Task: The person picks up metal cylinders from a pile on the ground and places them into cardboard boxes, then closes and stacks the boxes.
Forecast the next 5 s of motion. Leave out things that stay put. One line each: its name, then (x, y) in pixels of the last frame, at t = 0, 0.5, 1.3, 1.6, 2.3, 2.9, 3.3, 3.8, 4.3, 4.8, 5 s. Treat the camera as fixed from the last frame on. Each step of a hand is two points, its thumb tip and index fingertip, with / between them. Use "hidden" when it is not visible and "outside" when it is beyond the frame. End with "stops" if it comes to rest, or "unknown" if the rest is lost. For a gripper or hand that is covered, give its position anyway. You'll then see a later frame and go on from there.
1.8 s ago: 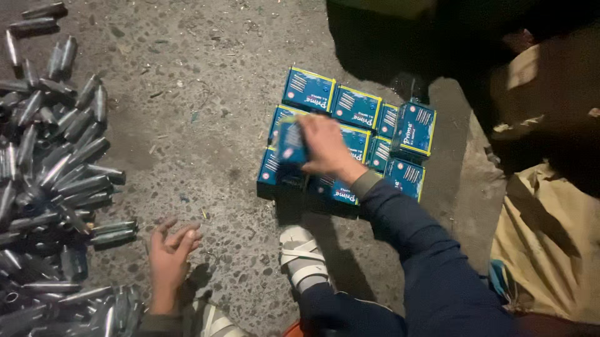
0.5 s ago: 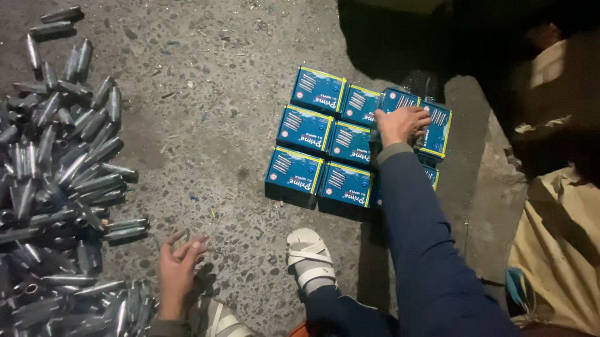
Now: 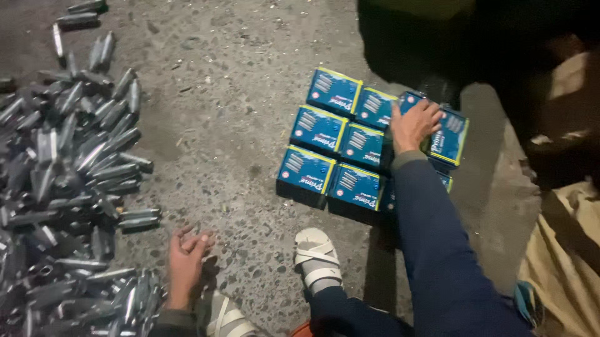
folding blue Prime box with brown interior: hidden outside outside outside (141, 195) (137, 219) (141, 217) (163, 206) (186, 205) (188, 216) (187, 220)
left hand: (204, 236)/(194, 228) (104, 336)/outside outside outside (203, 240)/(203, 209) (142, 219)/(167, 213) (134, 238)/(161, 207) (175, 239)/(164, 222) (183, 239)/(149, 210) (176, 249)/(141, 207) (172, 259)/(136, 208)
right hand: (395, 105)/(426, 99) (285, 153)/(284, 141) (220, 205)/(218, 198) (179, 231)/(177, 220) (184, 249)/(180, 242) (210, 194)/(226, 182) (205, 231)/(193, 232) (212, 220)/(225, 208) (209, 229)/(217, 229) (219, 228)/(222, 226) (217, 232)/(221, 231)

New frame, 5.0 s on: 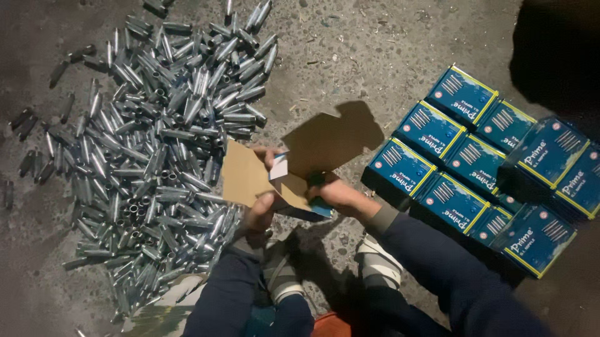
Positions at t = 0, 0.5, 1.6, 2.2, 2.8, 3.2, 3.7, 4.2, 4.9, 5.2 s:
folding blue Prime box with brown interior: (295, 170) (314, 168) (298, 174) (297, 161) (299, 163) (308, 178) (317, 166) stops
handful of metal cylinders: hidden hidden hidden hidden hidden hidden (245, 231) (245, 233) (238, 216) (239, 215)
left hand: (278, 197)/(262, 147) (311, 214)/(285, 155) (291, 195)/(282, 192) (294, 207)/(267, 161) (303, 201)/(265, 156) (312, 217)/(266, 155) (251, 213)/(240, 198) (261, 246)/(237, 203) (256, 227)/(228, 200) (248, 225)/(232, 206)
right hand: (304, 194)/(306, 195) (326, 184)/(334, 192) (325, 172)/(336, 148) (322, 202)/(325, 142) (324, 171)/(343, 127) (330, 169)/(321, 158) (326, 171)/(318, 149) (316, 192)/(309, 173) (317, 194)/(311, 182) (320, 196)/(312, 183)

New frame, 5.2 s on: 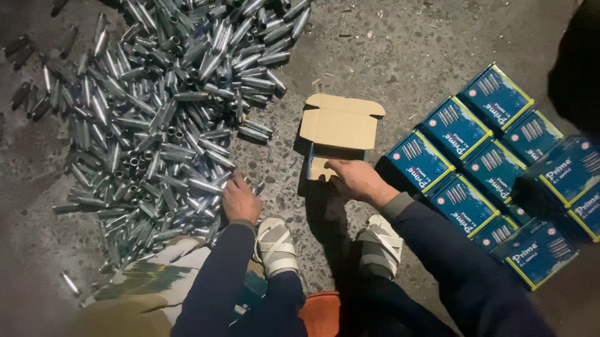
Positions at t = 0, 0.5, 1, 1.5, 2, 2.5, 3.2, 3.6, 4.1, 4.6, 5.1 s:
handful of metal cylinders: (245, 186) (241, 178) (275, 176) (281, 172) (307, 170) (306, 169) (302, 171) (308, 171) (311, 171) (314, 170) (319, 168)
left hand: (253, 198)/(239, 176) (246, 183)/(241, 172) (295, 179)/(287, 157) (297, 173)/(290, 157) (319, 169)/(303, 167) (316, 174)/(304, 172) (304, 175)/(297, 180) (311, 177)/(304, 181) (318, 178)/(315, 171) (318, 170)/(313, 167) (315, 159)/(317, 166)
right hand: (333, 180)/(326, 166) (328, 179)/(324, 170) (296, 160)/(282, 144) (369, 94)/(363, 96) (318, 164)/(322, 163) (319, 167)/(325, 166) (324, 164)/(332, 166) (328, 165)/(332, 162) (322, 162)/(325, 162) (338, 160)/(342, 155) (330, 165)/(337, 161)

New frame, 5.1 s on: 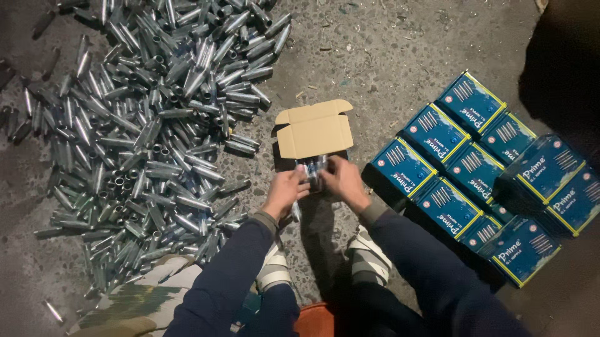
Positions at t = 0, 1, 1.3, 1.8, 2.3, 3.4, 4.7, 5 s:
handful of metal cylinders: hidden hidden hidden hidden (201, 249) (199, 221) (294, 186) (291, 187)
left hand: (303, 167)/(305, 174) (301, 154)/(298, 144) (259, 179)/(258, 173) (240, 244)/(211, 227) (236, 262)/(200, 246) (217, 222)/(197, 225) (303, 181)/(296, 181) (296, 183)/(288, 181)
right hand: (318, 173)/(325, 168) (310, 186)/(314, 174) (336, 175)/(344, 176) (328, 174)/(332, 177) (236, 213)/(236, 210) (228, 231)/(232, 221) (345, 174)/(356, 173) (336, 169)/(348, 170)

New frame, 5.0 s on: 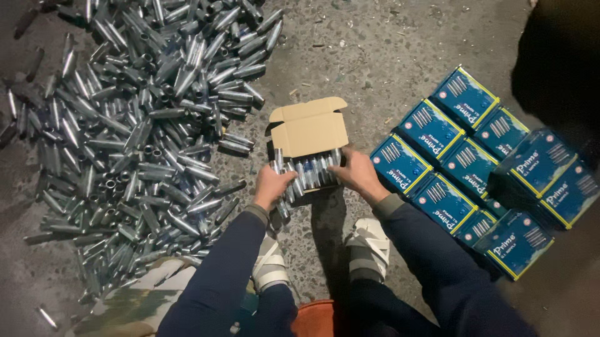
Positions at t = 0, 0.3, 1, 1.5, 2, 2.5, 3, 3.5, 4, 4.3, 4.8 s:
handful of metal cylinders: (286, 183) (282, 188) (284, 188) (287, 182) (286, 173) (286, 177) (289, 178) (291, 177) (293, 178) (298, 177) (294, 179)
left hand: (291, 179)/(283, 178) (288, 185)/(281, 185) (291, 179)/(283, 181) (293, 173)/(284, 181) (294, 160)/(292, 169) (291, 168)/(286, 177) (298, 176)/(290, 180) (305, 177)/(299, 181) (298, 169)/(296, 179) (304, 159)/(300, 164) (295, 159)/(301, 170)
right hand: (332, 164)/(344, 164) (331, 175)/(343, 170) (302, 171)/(311, 171) (310, 174)/(319, 170) (293, 192)/(299, 177) (314, 175)/(323, 171) (312, 172)/(322, 173) (322, 166)/(327, 168) (316, 167)/(325, 162) (303, 182)/(313, 171) (332, 169)/(338, 167)

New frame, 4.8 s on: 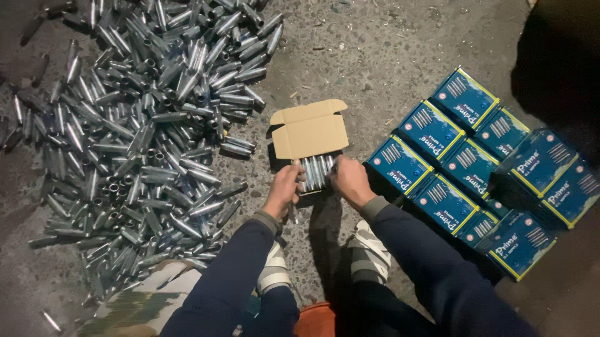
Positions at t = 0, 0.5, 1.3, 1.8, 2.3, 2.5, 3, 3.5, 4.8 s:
folding blue Prime box with brown interior: (310, 152) (310, 152) (310, 152) (315, 152) (324, 176) (323, 180) (311, 169) (308, 162) (313, 165)
handful of metal cylinders: (297, 181) (299, 181) (318, 172) (318, 172) hidden hidden hidden hidden hidden
left hand: (298, 160)/(305, 171) (297, 158)/(305, 168) (301, 171)/(291, 167) (298, 173)/(288, 172) (269, 178)/(268, 176) (256, 169)/(261, 171) (284, 183)/(270, 182) (317, 186)/(300, 184) (299, 164)/(292, 169)
right hand: (335, 170)/(341, 169) (323, 185)/(329, 180) (337, 173)/(348, 168) (335, 164)/(353, 154) (374, 127)/(357, 139) (328, 176)/(319, 145) (315, 151)/(351, 137) (305, 169)/(330, 150) (333, 155)/(338, 152)

